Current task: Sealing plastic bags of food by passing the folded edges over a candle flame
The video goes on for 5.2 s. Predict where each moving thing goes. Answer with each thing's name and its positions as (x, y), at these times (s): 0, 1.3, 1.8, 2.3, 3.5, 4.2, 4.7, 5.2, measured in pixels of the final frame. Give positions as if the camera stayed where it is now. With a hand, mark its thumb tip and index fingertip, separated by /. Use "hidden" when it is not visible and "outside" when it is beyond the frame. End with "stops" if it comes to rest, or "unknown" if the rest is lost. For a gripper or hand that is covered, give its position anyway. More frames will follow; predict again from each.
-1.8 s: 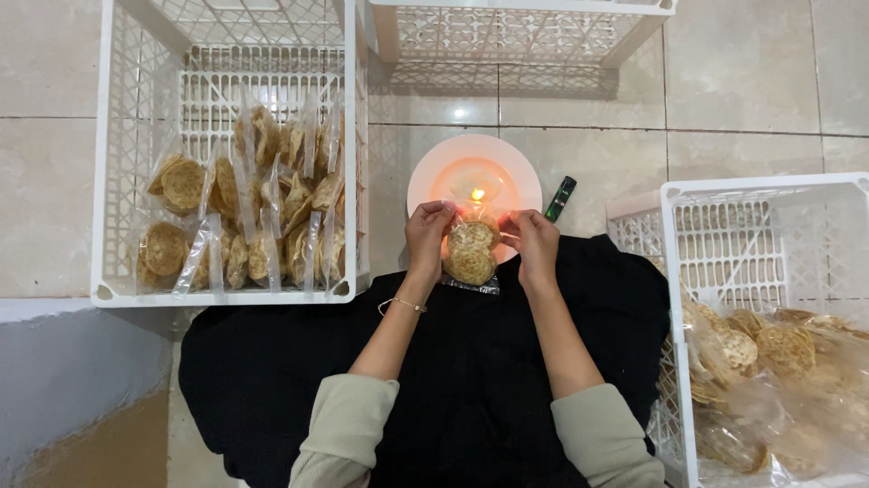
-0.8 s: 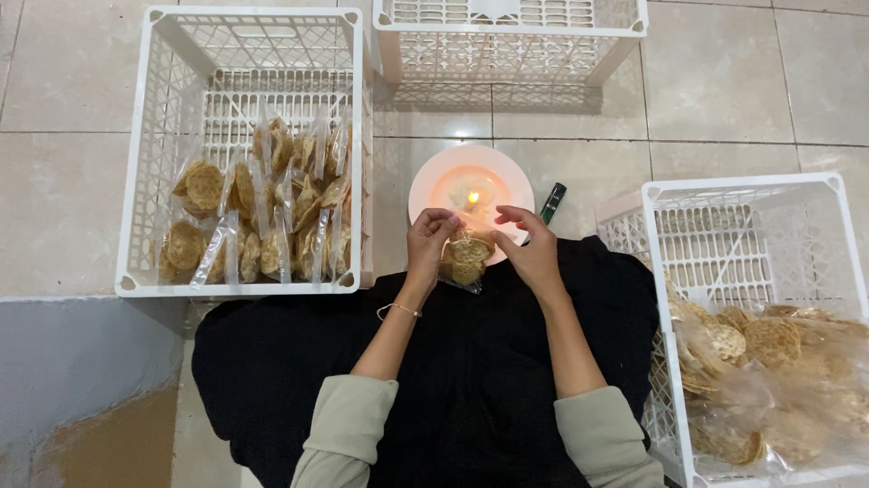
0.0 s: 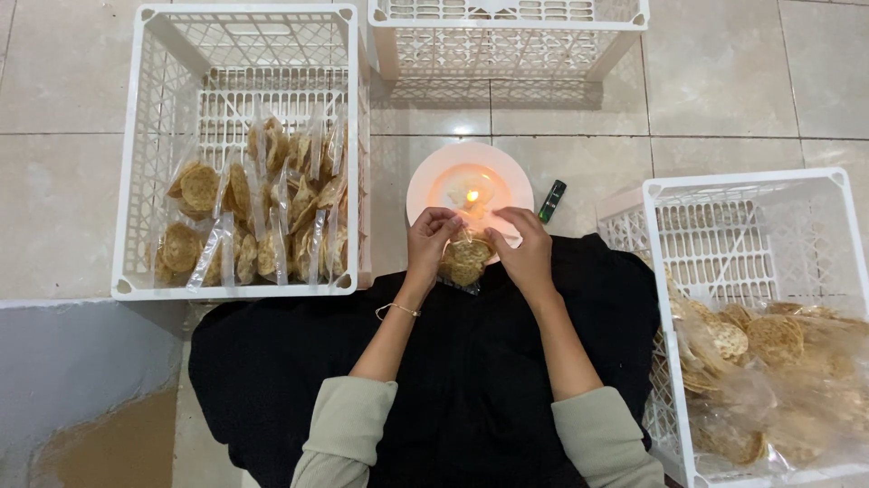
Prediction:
clear plastic bag of round crackers: (467, 256) (466, 254) (465, 253) (468, 254) (478, 255) (481, 256) (484, 256) (489, 258)
left hand: (461, 216)/(455, 214) (447, 207)/(443, 207) (446, 205)/(441, 208) (451, 208)/(446, 210) (459, 208)/(456, 209) (463, 210)/(459, 211) (469, 209)/(465, 211) (475, 210)/(472, 212)
right hand: (485, 229)/(493, 214) (490, 217)/(492, 224) (489, 216)/(494, 225) (493, 218)/(497, 225) (502, 218)/(508, 227) (506, 222)/(512, 230) (511, 222)/(517, 232) (517, 224)/(524, 234)

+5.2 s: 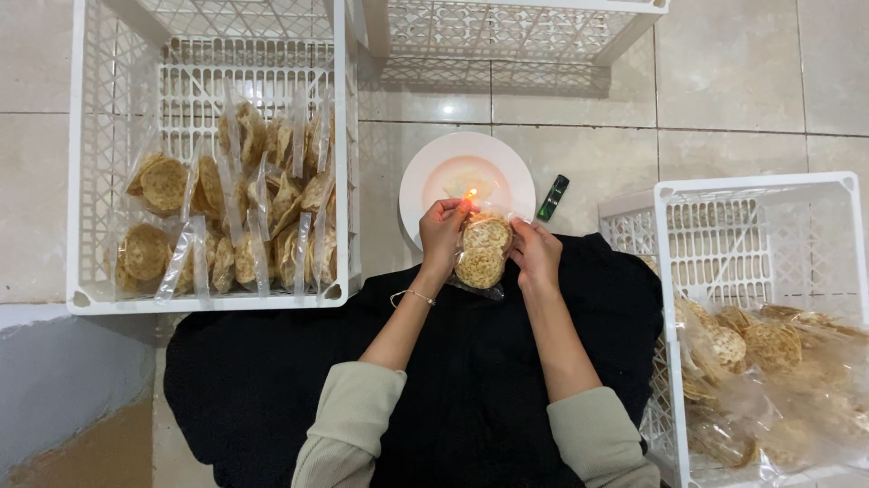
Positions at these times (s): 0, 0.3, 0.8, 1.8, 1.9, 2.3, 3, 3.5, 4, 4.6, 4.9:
clear plastic bag of round crackers: (483, 251) (485, 252) (488, 251) (472, 247) (471, 249) (473, 259) (473, 270) stops
left hand: (470, 200)/(465, 202) (471, 200)/(466, 202) (476, 200)/(472, 201) (453, 199)/(448, 200) (451, 200)/(447, 200) (457, 211)/(455, 210) (458, 224)/(456, 222) (459, 225)/(457, 223) (463, 227)/(460, 225) (466, 229)/(463, 229) (470, 231)/(466, 229)
right hand: (513, 215)/(520, 226) (515, 216)/(520, 226) (519, 218)/(523, 225) (498, 210)/(503, 219) (498, 211)/(503, 221) (511, 221)/(518, 208) (494, 235)/(498, 227) (489, 237)/(492, 231) (487, 239)/(491, 221) (483, 241)/(487, 211) (482, 239)/(485, 215)

